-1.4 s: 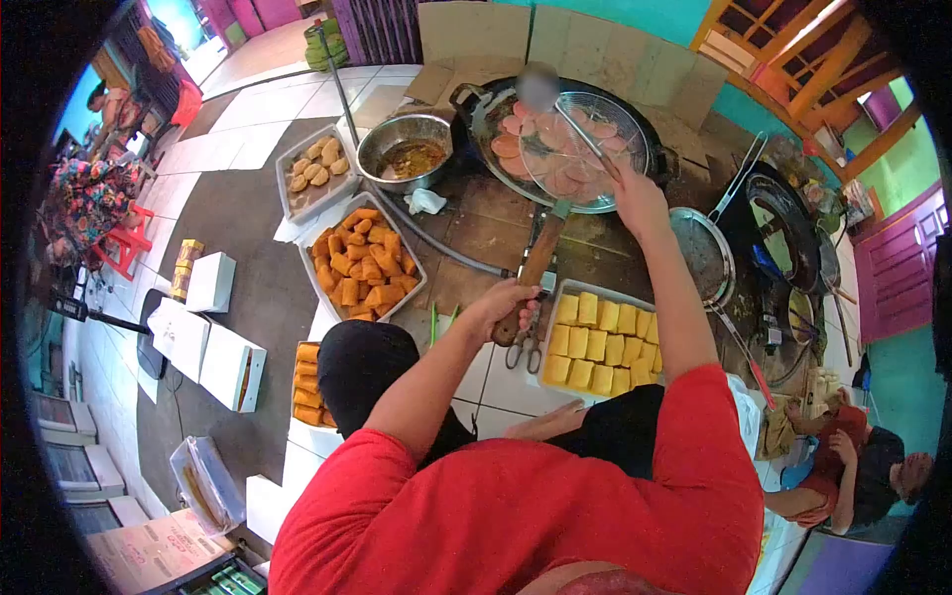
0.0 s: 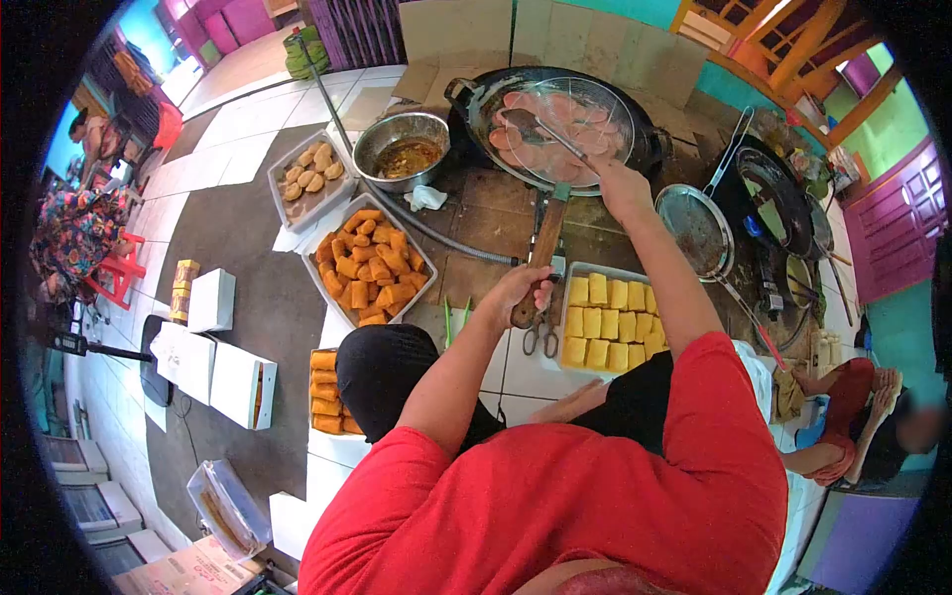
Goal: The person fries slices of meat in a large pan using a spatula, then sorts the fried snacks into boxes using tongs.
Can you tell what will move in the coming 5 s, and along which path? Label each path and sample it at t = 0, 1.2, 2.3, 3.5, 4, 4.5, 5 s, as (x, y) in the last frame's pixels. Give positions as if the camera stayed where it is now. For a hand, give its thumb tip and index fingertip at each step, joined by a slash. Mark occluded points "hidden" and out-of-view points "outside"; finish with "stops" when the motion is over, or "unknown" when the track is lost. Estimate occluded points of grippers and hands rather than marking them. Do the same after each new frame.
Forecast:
metal spatula with wooden handle: (556, 138) (560, 121) (583, 90) (612, 85) (655, 108) (648, 136) (675, 147)
wire skimmer with wooden handle: (562, 167) (546, 153) (552, 147) (555, 150) (528, 126) (541, 131) (552, 139)
left hand: (551, 267)/(553, 271) (532, 291)/(526, 283) (540, 290)/(531, 283) (539, 288)/(531, 282) (514, 273)/(492, 239) (510, 275)/(493, 244) (515, 276)/(501, 249)
right hand: (606, 180)/(593, 160) (644, 193)/(624, 160) (635, 165)/(631, 134) (661, 173)/(663, 146) (680, 215)/(689, 192) (664, 228)/(675, 208) (670, 219)/(684, 200)

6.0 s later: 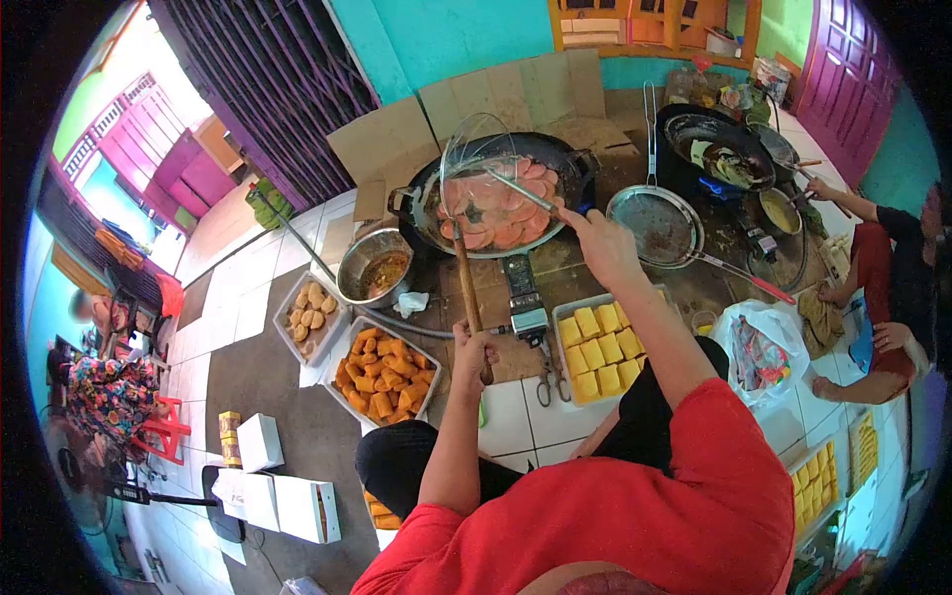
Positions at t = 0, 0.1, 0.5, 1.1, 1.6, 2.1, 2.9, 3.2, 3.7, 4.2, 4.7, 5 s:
metal spatula with wooden handle: (513, 186) (526, 171) (519, 193) (505, 182) (579, 201) (579, 197) (539, 205) (543, 185) (522, 232) (512, 245) (501, 218) (495, 198)
wire skimmer with wooden handle: (470, 201) (468, 200) (466, 200) (469, 205) (403, 211) (367, 268) (371, 259) stops
batch of round pink meat slices: (501, 205) (501, 205) (501, 205) (501, 205) (501, 205) (501, 205) (486, 206) (479, 210) (470, 211) (461, 213) (470, 198) (474, 192)
left hand: (490, 337)/(475, 322) (489, 336)/(473, 320) (486, 337)/(473, 321) (486, 335)/(475, 321) (454, 333)/(445, 326) (396, 316)/(397, 316) (346, 280)/(345, 272) (336, 296)/(340, 284) (338, 304)/(344, 293) (355, 297)/(360, 286) (357, 291)/(363, 282) (364, 286)/(370, 274)
right hand: (588, 234)/(570, 209) (595, 232)/(579, 205) (582, 245)/(569, 220) (580, 218)/(555, 197) (619, 265)/(623, 250) (618, 263)/(622, 245) (568, 232)/(564, 221) (572, 214)/(572, 203) (558, 267)/(561, 253) (581, 268)/(562, 253) (535, 246)/(523, 230) (522, 219)/(517, 205)

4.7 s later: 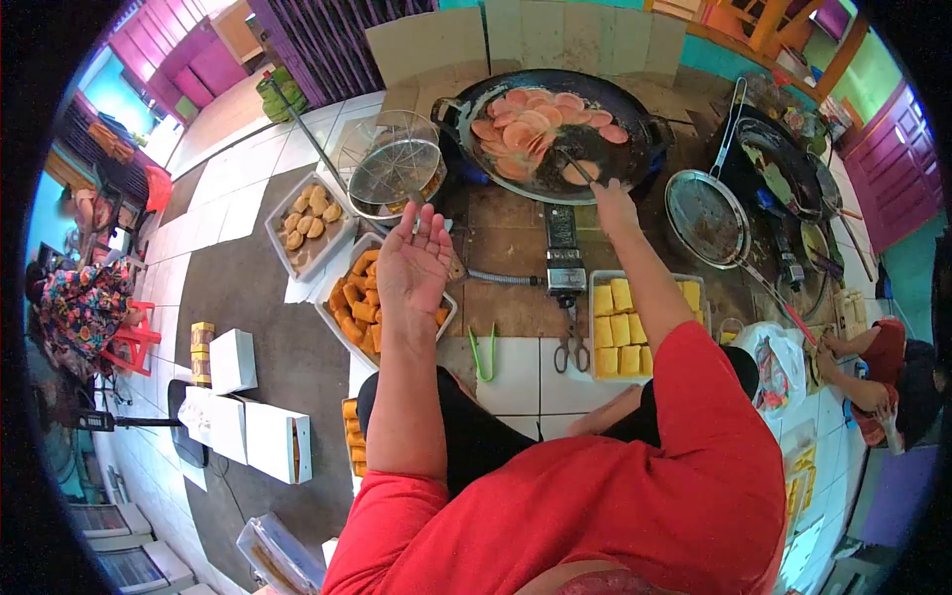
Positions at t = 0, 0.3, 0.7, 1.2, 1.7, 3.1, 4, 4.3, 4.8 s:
metal spatula with wooden handle: (576, 164) (570, 139) (610, 114) (594, 119) (554, 130) (608, 184) (647, 151) (618, 140) (607, 124)
batch of round pink meat slices: (535, 129) (537, 122) (550, 127) (544, 129) (541, 142) (555, 153) (563, 147) (556, 144) (553, 138)
left hand: (407, 217)/(415, 206) (417, 211)/(427, 197) (432, 212)/(441, 198) (443, 208)/(453, 193) (428, 214)/(439, 201) (427, 221)/(436, 207) (431, 227)/(442, 211) (447, 221)/(458, 207) (450, 215)/(462, 203)
right hand: (607, 206)/(596, 184) (595, 172)/(592, 155) (634, 142)/(638, 136) (609, 132)/(614, 129) (581, 159)/(576, 144) (615, 201)/(618, 199) (659, 181)/(663, 177) (648, 191)/(654, 181) (629, 160)/(635, 154)

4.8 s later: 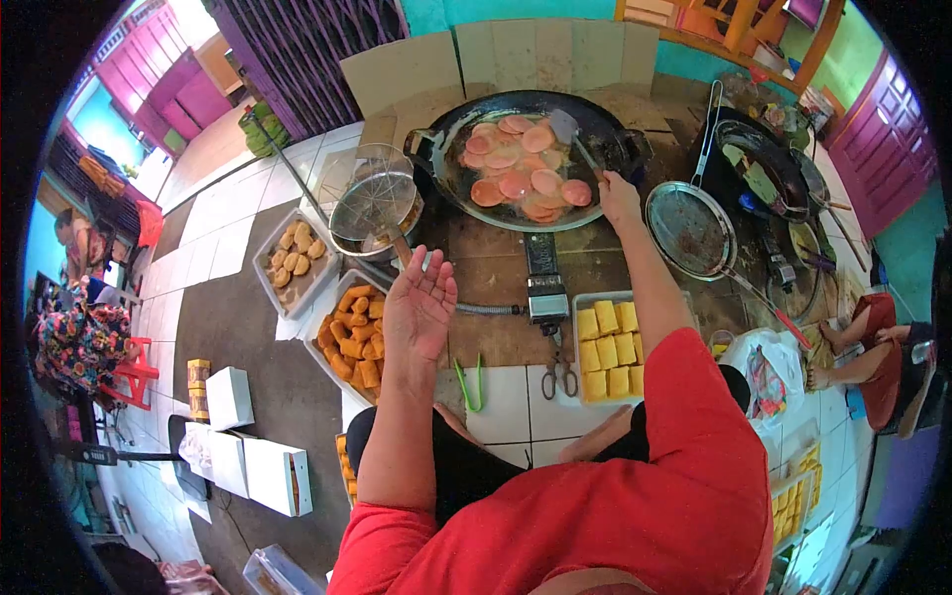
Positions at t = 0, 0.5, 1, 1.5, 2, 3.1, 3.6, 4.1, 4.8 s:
metal spatula with wooden handle: (577, 146) (589, 149) (549, 162) (575, 221) (561, 208) (604, 175) (577, 169) (534, 223) (524, 216)
batch of round pink meat slices: (522, 167) (524, 166) (518, 172) (553, 193) (523, 176) (524, 164) (506, 176) (507, 178) (531, 168)
left hand: (413, 263)/(425, 248) (423, 261)/(432, 247) (424, 262)/(435, 247) (408, 281)/(415, 267) (404, 277)/(411, 261) (426, 260)/(431, 248) (399, 274)/(406, 260) stops
right hand: (602, 182)/(608, 174) (587, 165)/(592, 161) (557, 198)/(554, 178) (640, 268)/(627, 250) (599, 252)/(588, 233) (620, 199)/(622, 196) (617, 216)/(618, 203) (588, 274)/(587, 259) (567, 269)/(565, 252)

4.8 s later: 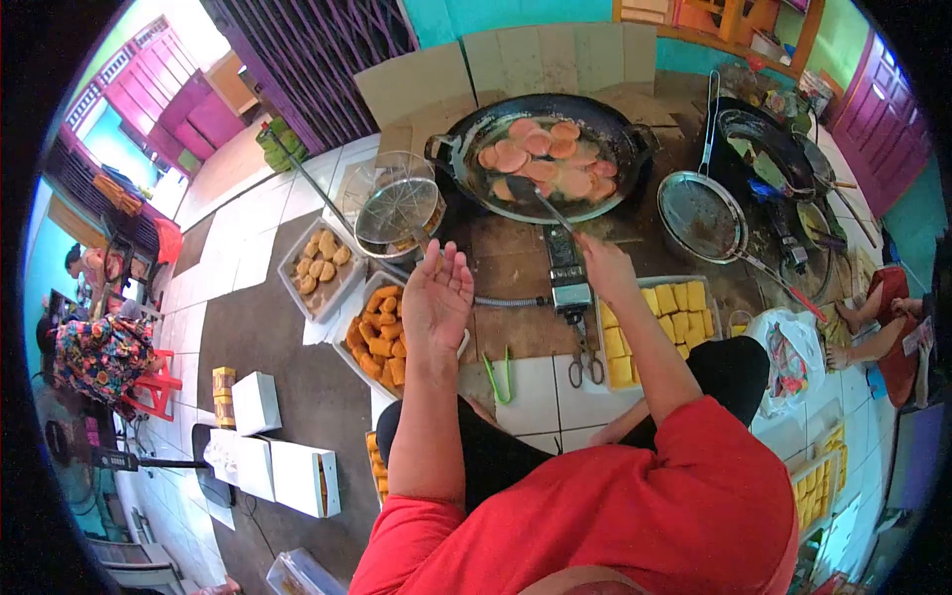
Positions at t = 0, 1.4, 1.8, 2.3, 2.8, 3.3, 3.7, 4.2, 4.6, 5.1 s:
metal spatula with wooden handle: (544, 204) (593, 164) (556, 181) (559, 187) (571, 196) (579, 183) (575, 184) (546, 191) (528, 172) (518, 193)
right hand: (588, 251)/(585, 235) (617, 209)/(621, 193) (602, 231)/(602, 215) (595, 228)/(596, 216) (617, 253)/(617, 234) (620, 234)/(622, 221) (607, 233)/(610, 218) (600, 245)/(591, 223) (565, 202)/(548, 182) (592, 237)/(571, 216)

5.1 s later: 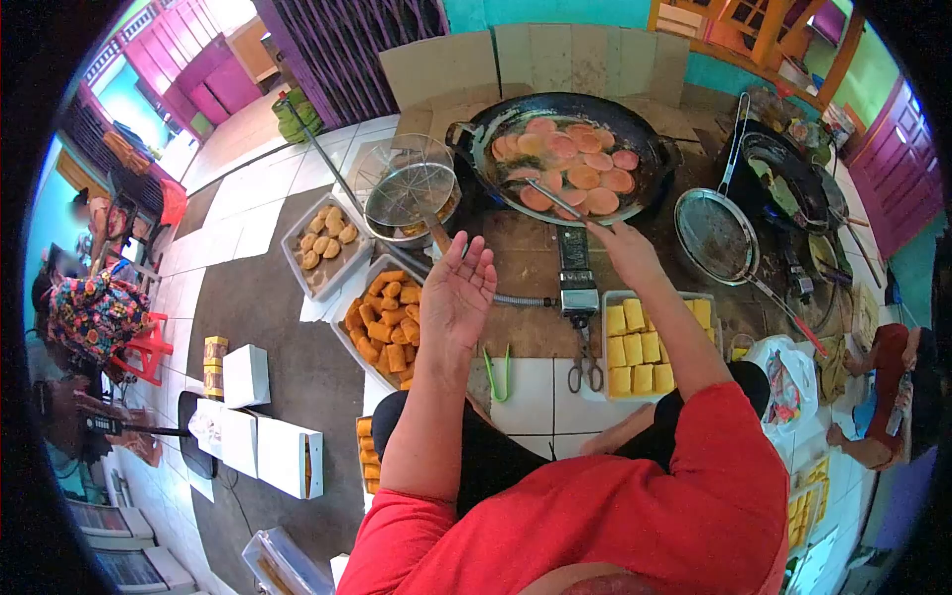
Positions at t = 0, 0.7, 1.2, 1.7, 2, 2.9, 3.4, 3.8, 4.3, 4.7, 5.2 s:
metal spatula with wooden handle: (543, 192) (576, 190) (546, 192) (593, 192) (553, 186) (570, 163) (535, 153) (578, 181) (533, 165) (594, 181) (636, 194)
left hand: (457, 244)/(464, 234) (460, 243)/(466, 234) (462, 248)/(467, 236) (461, 245)/(467, 236) (462, 246)/(468, 237) (460, 250)/(470, 236) (468, 247)/(477, 236) (466, 251)/(472, 239) (468, 249)/(473, 239) (469, 250)/(478, 240) (477, 249)/(484, 238)
right hand: (612, 246)/(594, 222) (614, 239)/(615, 227) (605, 249)/(601, 229) (625, 239)/(629, 227) (606, 244)/(599, 221) (591, 203)/(595, 189) (579, 204)/(583, 191) (611, 219)/(616, 209) (571, 210)/(570, 196) (627, 235)/(626, 219) (660, 236)/(664, 224)

